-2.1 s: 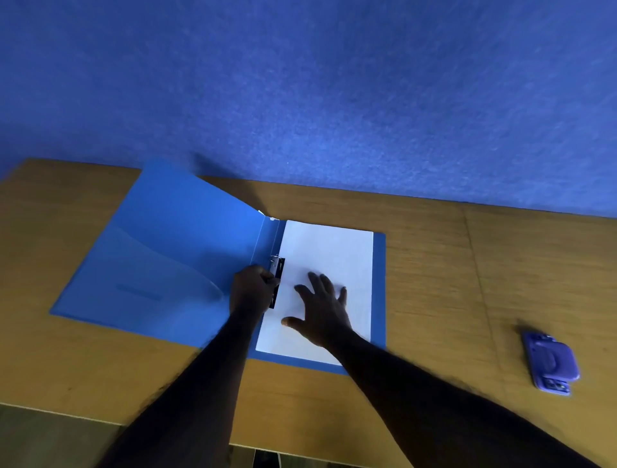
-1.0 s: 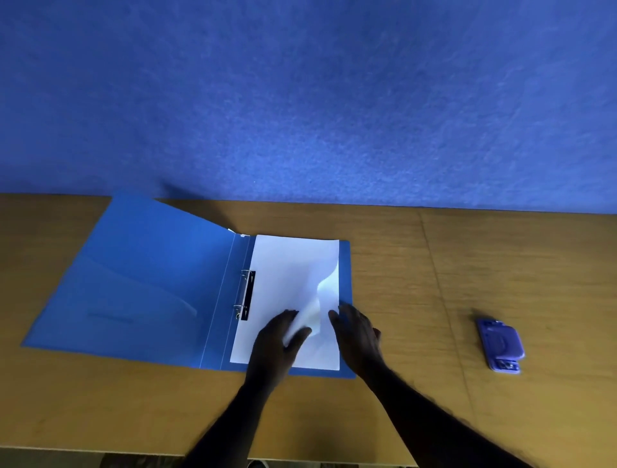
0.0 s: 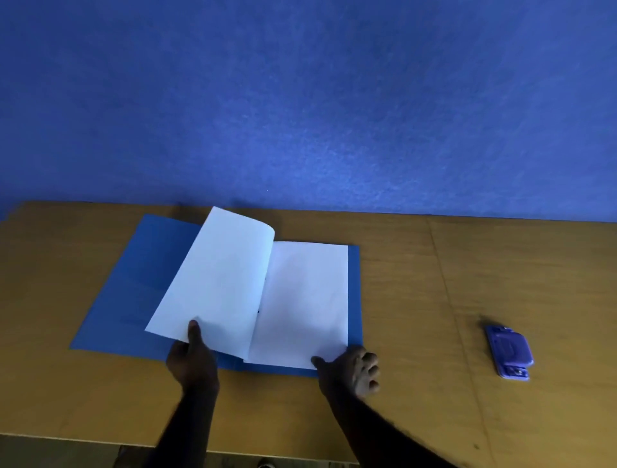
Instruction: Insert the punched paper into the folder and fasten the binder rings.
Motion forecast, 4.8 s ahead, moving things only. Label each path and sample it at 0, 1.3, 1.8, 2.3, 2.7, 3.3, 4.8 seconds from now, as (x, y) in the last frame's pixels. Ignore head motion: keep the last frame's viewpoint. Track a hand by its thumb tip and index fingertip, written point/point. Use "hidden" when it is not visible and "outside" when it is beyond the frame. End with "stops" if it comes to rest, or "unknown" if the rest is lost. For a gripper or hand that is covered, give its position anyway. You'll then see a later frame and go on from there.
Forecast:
stack of white punched paper: (258, 294) (266, 295) (256, 296) (257, 296) (258, 297) (259, 298) (244, 297)
left hand: (194, 323)/(197, 327) (224, 336)/(232, 341) (200, 327)/(195, 319) (205, 329)/(204, 327) (205, 328)/(204, 325) (197, 332)/(211, 332) (182, 331)/(184, 327)
right hand: (313, 356)/(358, 353) (212, 308)/(220, 304) (317, 349)/(355, 351) (323, 356)/(343, 352) (326, 345)/(332, 345) (228, 315)/(232, 310) (296, 333)/(304, 323)

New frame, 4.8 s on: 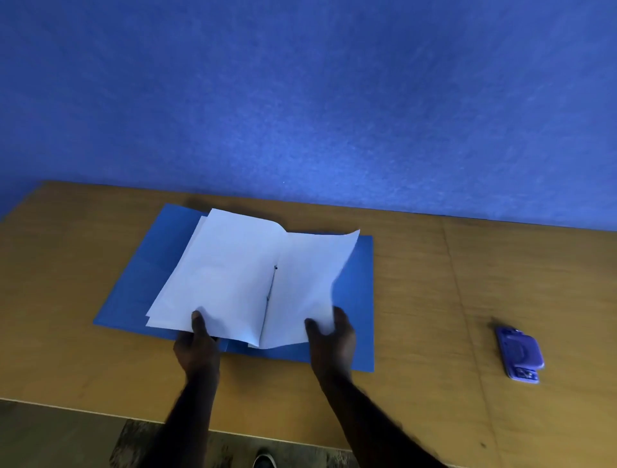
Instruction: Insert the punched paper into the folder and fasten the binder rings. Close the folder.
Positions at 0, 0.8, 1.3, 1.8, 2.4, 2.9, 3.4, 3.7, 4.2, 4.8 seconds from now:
stack of white punched paper: (258, 284) (223, 271) (222, 276) (290, 253) (309, 292) stops
left hand: (197, 313)/(200, 309) (219, 307)/(209, 292) (200, 303)/(198, 295) (284, 308)/(280, 282) (331, 349)/(308, 301) (308, 324)/(275, 294) (311, 333)/(277, 304) (270, 318)/(252, 305) (269, 286)/(267, 295) (273, 283)/(272, 286)
right hand: (310, 321)/(318, 312) (225, 277)/(214, 277) (321, 332)/(335, 307) (344, 273)/(336, 278) (346, 303)/(349, 285) (343, 304)/(357, 288) (341, 312)/(355, 290) (324, 317)/(336, 286) (305, 333)/(309, 301) (304, 334)/(309, 303)

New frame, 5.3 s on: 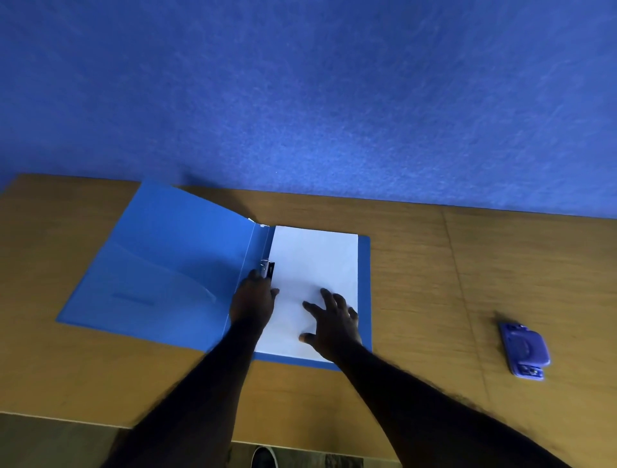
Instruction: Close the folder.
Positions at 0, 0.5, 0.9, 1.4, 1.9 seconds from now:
blue ring binder folder: (226, 280) (227, 283) (258, 282) (306, 290) (309, 296)
left hand: (277, 287)/(266, 282) (121, 320)/(121, 316) (191, 324)/(197, 322) (329, 363)/(324, 328) (339, 399)/(330, 347)
right hand: (300, 335)/(304, 300) (301, 334)/(306, 300) (301, 335)/(306, 300) (374, 293)/(377, 276) (347, 360)/(349, 331)

